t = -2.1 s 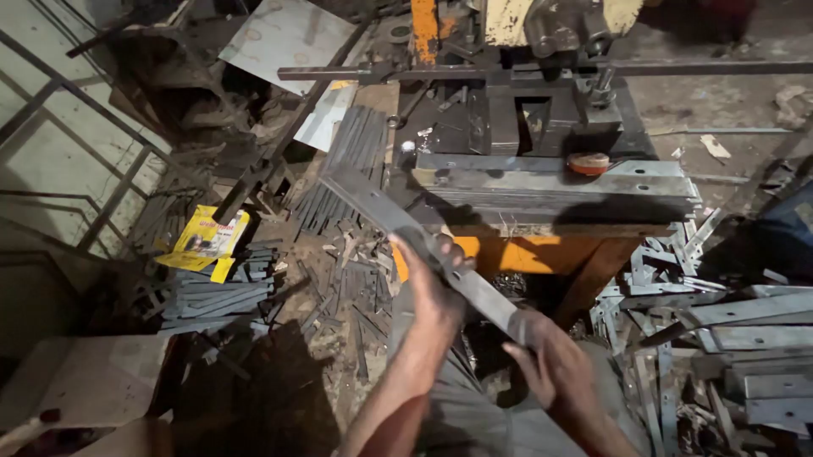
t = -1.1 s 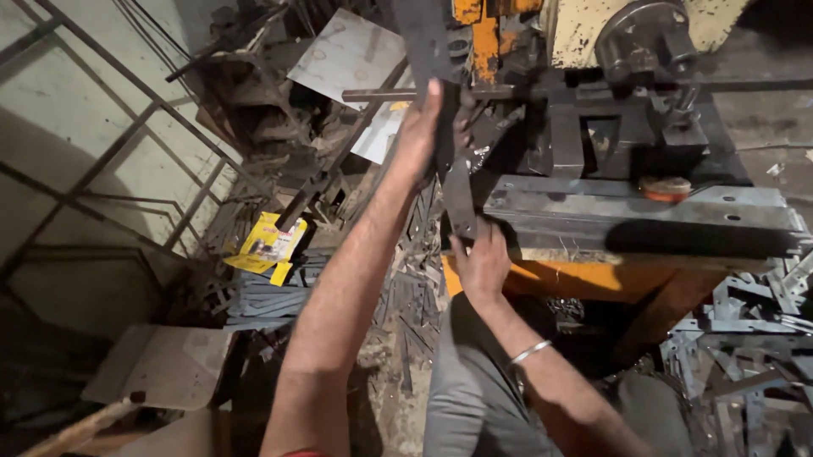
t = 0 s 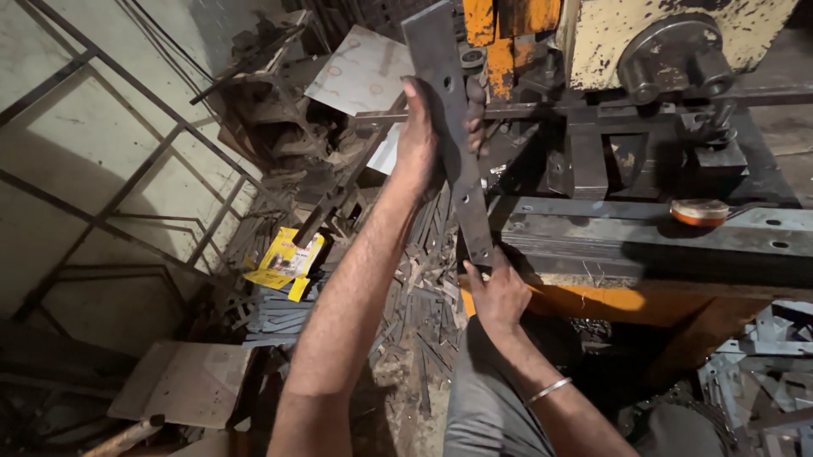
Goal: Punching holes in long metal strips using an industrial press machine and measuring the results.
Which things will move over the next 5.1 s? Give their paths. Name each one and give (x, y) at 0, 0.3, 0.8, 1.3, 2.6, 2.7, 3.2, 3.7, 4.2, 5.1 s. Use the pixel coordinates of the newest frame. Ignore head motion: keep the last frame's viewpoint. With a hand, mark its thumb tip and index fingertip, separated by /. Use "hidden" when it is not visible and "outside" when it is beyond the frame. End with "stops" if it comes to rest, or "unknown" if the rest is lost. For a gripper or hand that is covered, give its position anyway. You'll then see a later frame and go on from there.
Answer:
long metal strip with punched holes: (457, 155) (458, 161) (459, 164) (462, 163) (583, 384) (602, 410) (626, 441) (628, 448) (622, 448) (605, 450)
long metal strip with punched holes: (459, 156) (459, 162) (461, 165) (463, 165) (585, 388) (601, 413) (625, 445) (627, 453) (621, 453) (604, 453)
left hand: (400, 87)/(472, 93) (443, 100)/(480, 99) (463, 134)/(458, 119) (467, 139)/(461, 128) (493, 327)/(507, 328) (492, 348)/(509, 345) (503, 379)/(512, 378) (512, 386)/(519, 385) (516, 386)/(521, 393) (490, 415)/(503, 366)
right hand: (467, 263)/(498, 245) (468, 264)/(495, 247) (469, 265)/(497, 249) (466, 264)/(498, 248) outside outside outside outside outside outside/(676, 455)

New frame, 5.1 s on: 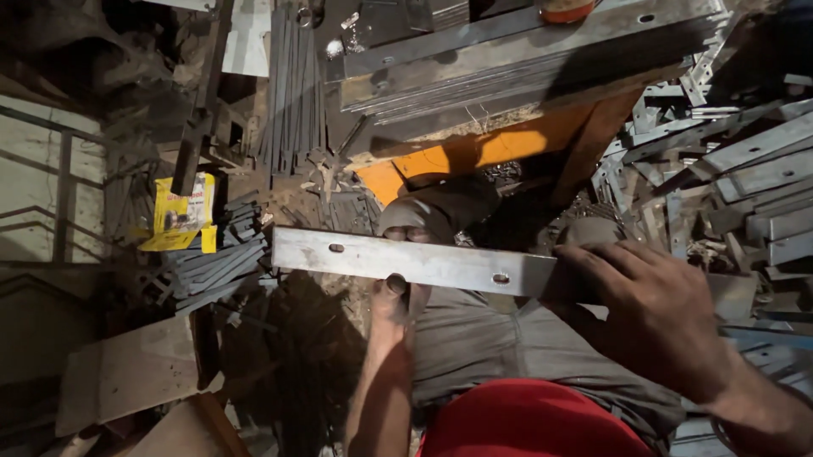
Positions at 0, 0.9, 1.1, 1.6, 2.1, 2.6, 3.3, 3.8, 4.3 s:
long metal strip with punched holes: (504, 270) (485, 260) (453, 237) (190, 94) (248, 3) (274, 10) (280, 1) outside outside
long metal strip with punched holes: (504, 273) (495, 257) (516, 234) (570, 70) outside outside outside outside outside
left hand: (396, 286)/(399, 235) (412, 267)/(437, 220) (398, 242)/(410, 228) (218, 111)/(236, 93) (257, 12)/outside (221, 12)/outside outside outside outside
right hand: (558, 310)/(562, 248) (541, 294)/(554, 241) (555, 272)/(569, 230) (691, 45)/(697, 25) (419, 0)/(437, 5) (290, 1)/(211, 2) (355, 141)/(366, 105) (347, 133)/(361, 89) (345, 136)/(372, 102)

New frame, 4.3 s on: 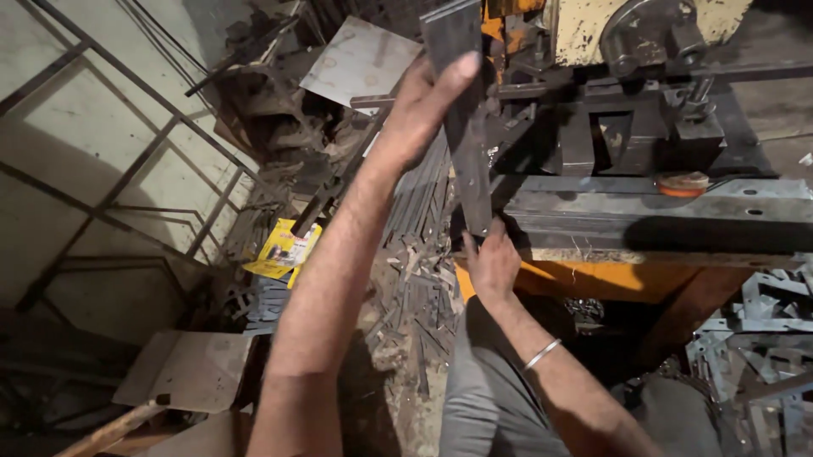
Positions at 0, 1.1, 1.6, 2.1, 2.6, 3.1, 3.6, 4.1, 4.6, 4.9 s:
long metal strip with punched holes: (466, 140) (458, 137) (450, 143) (456, 139) (432, 194) (573, 386) (548, 380) (539, 380) (532, 381) (515, 379)
long metal strip with punched holes: (469, 141) (461, 138) (452, 144) (459, 140) (433, 195) (573, 389) (549, 380) (544, 378) (593, 330) (717, 344)
left hand: (465, 65)/(479, 76) (470, 70)/(476, 82) (463, 149)/(454, 130) (472, 145)/(465, 131) (425, 180)/(429, 178) (512, 350)/(526, 352) (457, 344)/(509, 320) (456, 341)/(510, 327) (454, 338)/(510, 324) (434, 347)/(487, 329)
right hand: (465, 234)/(495, 217) (463, 240)/(493, 222) (458, 241)/(490, 224) (462, 239)/(489, 222) (514, 286)/(540, 257) outside/(794, 447) outside/(709, 430) (557, 422)/(577, 371) (617, 410)/(631, 374) (781, 365)/(804, 333)

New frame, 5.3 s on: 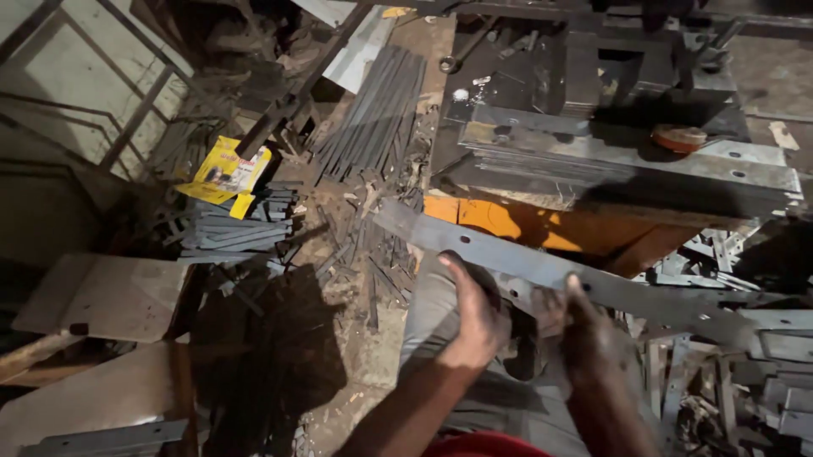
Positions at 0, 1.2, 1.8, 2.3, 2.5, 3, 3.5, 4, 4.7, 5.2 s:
long metal strip with punched holes: (506, 287) (518, 39) (483, 14) (475, 23) (472, 21) (475, 27) (474, 29) (479, 32) (476, 33) (466, 30)
long metal strip with punched holes: (559, 274) (521, 39) (485, 16) (476, 25) (473, 23) (476, 29) (475, 31) (480, 34) (477, 35) (467, 32)
left hand: (443, 261)/(476, 239) outside outside/(513, 14) outside outside outside outside outside (510, 7)/outside outside
right hand: (575, 276)/(551, 280) (473, 152)/(495, 133) (451, 138)/(491, 115) (452, 141)/(489, 121) (449, 152)/(486, 133) (451, 162)/(482, 140) (454, 167)/(479, 143) stops

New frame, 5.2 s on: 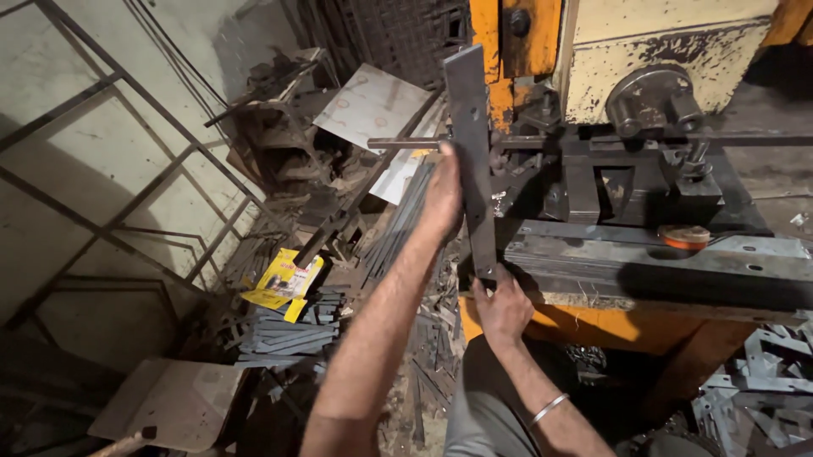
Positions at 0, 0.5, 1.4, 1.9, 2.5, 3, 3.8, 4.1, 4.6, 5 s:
long metal strip with punched holes: (475, 180) (475, 182) (475, 179) (471, 178) (473, 177) (474, 179) (476, 190) (474, 187) (469, 192) (461, 194)
long metal strip with punched holes: (476, 182) (476, 184) (476, 181) (472, 179) (474, 178) (475, 181) (477, 191) (475, 189) (470, 193) (462, 196)
left hand: (452, 146)/(493, 141) (442, 143)/(489, 144) (447, 147)/(489, 144) (442, 147)/(485, 144) (468, 159)/(484, 153) (485, 176)/(476, 166) (485, 168)/(471, 160) (480, 169)/(471, 161) (475, 171)/(463, 165) (471, 172)/(457, 163)
right hand: (476, 280)/(499, 263) (476, 281)/(499, 263) (478, 285)/(499, 266) (470, 244)/(498, 217) (474, 241)/(495, 218) (471, 242)/(496, 221) (478, 284)/(502, 271) (477, 283)/(499, 270) (506, 205)/(527, 169) (450, 84)/(453, 58)

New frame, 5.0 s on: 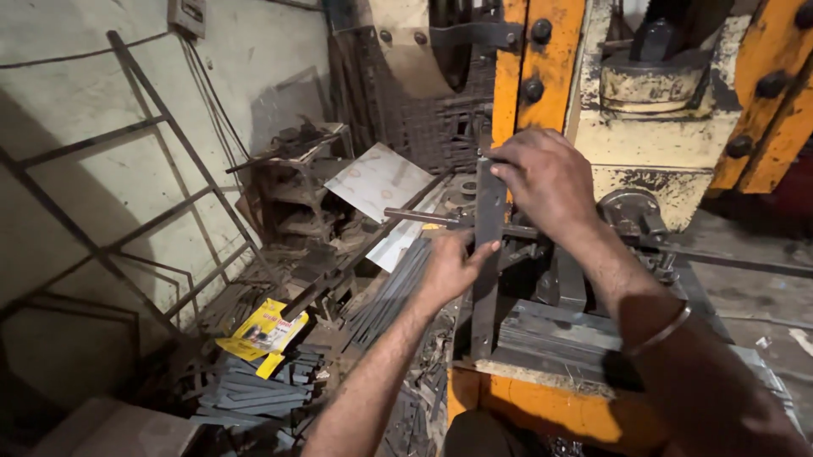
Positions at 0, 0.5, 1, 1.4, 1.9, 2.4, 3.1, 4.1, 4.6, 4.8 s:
long metal strip with punched holes: (486, 260) (486, 262) (489, 259) (489, 261) (523, 439) outside outside stops
long metal strip with punched holes: (488, 261) (487, 263) (490, 260) (491, 262) (523, 442) outside outside stops
left hand: (496, 244)/(483, 235) (494, 242)/(482, 235) (495, 240)/(484, 233) (499, 242)/(491, 238) (476, 382)/(482, 383) outside outside outside outside outside
right hand: (493, 172)/(497, 155) (492, 171)/(495, 155) (496, 175)/(497, 147) (497, 371)/(532, 341) outside outside outside outside outside outside

